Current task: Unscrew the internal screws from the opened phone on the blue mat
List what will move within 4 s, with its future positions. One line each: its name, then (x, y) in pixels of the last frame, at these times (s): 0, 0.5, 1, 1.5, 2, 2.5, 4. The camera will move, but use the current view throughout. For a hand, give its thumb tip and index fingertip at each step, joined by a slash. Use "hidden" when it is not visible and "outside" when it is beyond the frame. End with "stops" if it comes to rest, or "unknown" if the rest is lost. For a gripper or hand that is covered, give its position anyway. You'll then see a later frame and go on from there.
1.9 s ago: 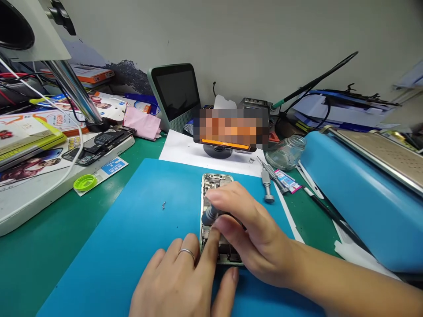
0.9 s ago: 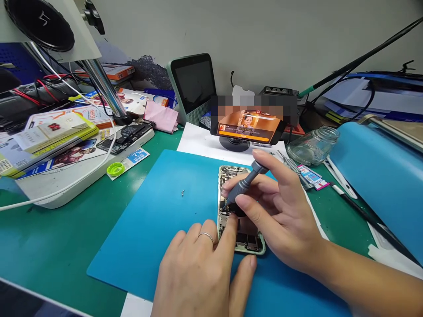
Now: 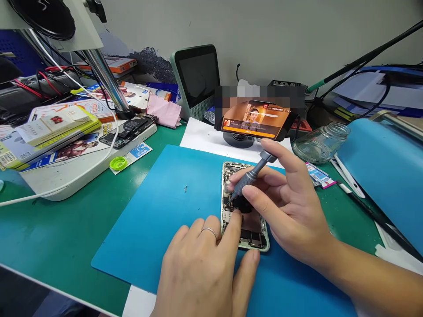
dark gray precision screwdriver: (251, 177) (249, 178) (249, 175) (249, 175) (268, 205) (267, 198) (298, 147)
left hand: (240, 240)/(236, 213) (240, 240)/(235, 214) (243, 239)/(237, 212) (244, 241)/(238, 212) (221, 227)/(220, 206) (204, 223)/(206, 221) (194, 205)/(198, 199)
right hand: (247, 186)/(256, 142) (242, 186)/(254, 149) (242, 184)/(254, 148) (245, 185)/(258, 148) (254, 222)/(302, 176) (258, 211)/(297, 167) (274, 123)/(269, 123)

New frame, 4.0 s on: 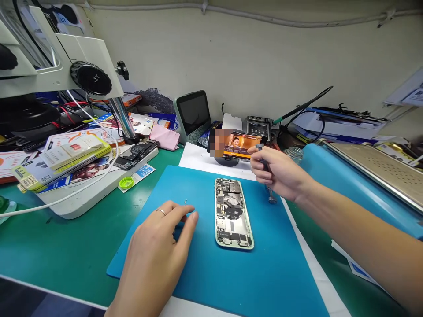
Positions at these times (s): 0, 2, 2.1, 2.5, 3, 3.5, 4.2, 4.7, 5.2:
dark gray precision screwdriver: (266, 166) (267, 228) (264, 225) (260, 208) (257, 209) (303, 189) (277, 196) (284, 196) (277, 192)
right hand: (248, 149)/(246, 148) (259, 243)/(245, 223) (252, 236)/(244, 219) (249, 206)/(243, 197) (249, 209)/(243, 201) (287, 180)/(281, 178) (274, 174)/(263, 178) (261, 192)/(258, 185) (257, 189)/(267, 171)

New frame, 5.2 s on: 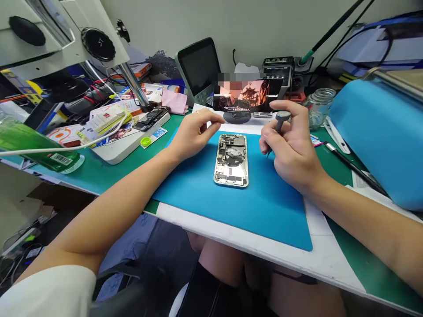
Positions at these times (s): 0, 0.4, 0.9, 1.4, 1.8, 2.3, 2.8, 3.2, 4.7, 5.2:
dark gray precision screwdriver: (277, 130) (267, 131) (270, 135) (236, 134) (227, 142) (225, 145) (227, 146) (224, 146) (214, 145) (217, 143)
left hand: (218, 123)/(225, 123) (224, 141)/(237, 138) (225, 150)/(234, 151) (211, 151)/(214, 157) (206, 154)/(209, 156) (206, 154)/(209, 156) (210, 153)/(211, 156) (212, 154)/(208, 158) (217, 156)/(212, 158) (216, 157)/(214, 160)
right hand: (255, 131)/(267, 110) (255, 134)/(263, 114) (262, 147)/(262, 109) (230, 153)/(226, 106) (224, 158)/(220, 116) (223, 160)/(217, 120) (224, 161)/(219, 123) (225, 166)/(221, 117) (221, 154)/(205, 120) (222, 160)/(200, 135)

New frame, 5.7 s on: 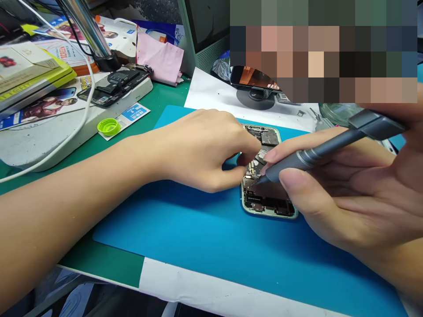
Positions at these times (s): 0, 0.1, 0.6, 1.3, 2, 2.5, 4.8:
dark gray precision screwdriver: (311, 155) (325, 147) hidden (374, 112) (371, 126) (396, 121) (397, 218)
left hand: (242, 169)/(237, 173) (241, 171)/(241, 177) (239, 153)/(239, 164) (215, 137)/(199, 142) (223, 108)/(221, 112) (260, 177)/(254, 144) (280, 238)/(283, 201)

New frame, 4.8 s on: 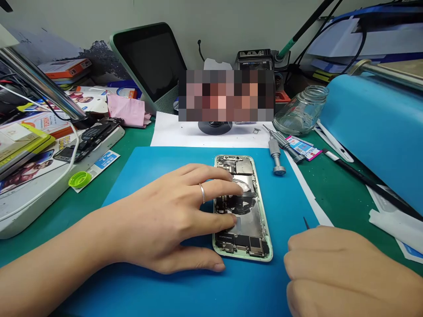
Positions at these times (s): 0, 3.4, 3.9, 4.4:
dark gray precision screwdriver: (309, 231) (277, 258) (283, 220) (286, 192)
opened mint green phone: (239, 205) (243, 206) (249, 212) (254, 218)
left hand: (225, 268)/(234, 224) (196, 171)/(201, 172) (202, 182)/(206, 182) (226, 229)/(218, 217)
right hand: (271, 305)/outside (240, 251)/(266, 253) unknown

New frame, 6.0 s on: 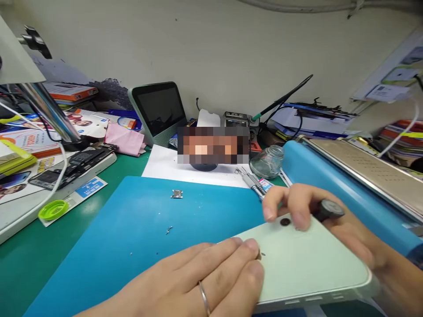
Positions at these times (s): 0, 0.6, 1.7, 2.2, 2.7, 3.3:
dark gray precision screwdriver: hidden (318, 217) (324, 221) (315, 220) (308, 219) (301, 216)
opened mint green phone: (288, 264) (289, 281) (290, 282) (288, 278) (287, 273) (273, 276)
left hand: (236, 309)/(255, 266) (240, 313)/(262, 287) (230, 314)/(280, 282) unknown

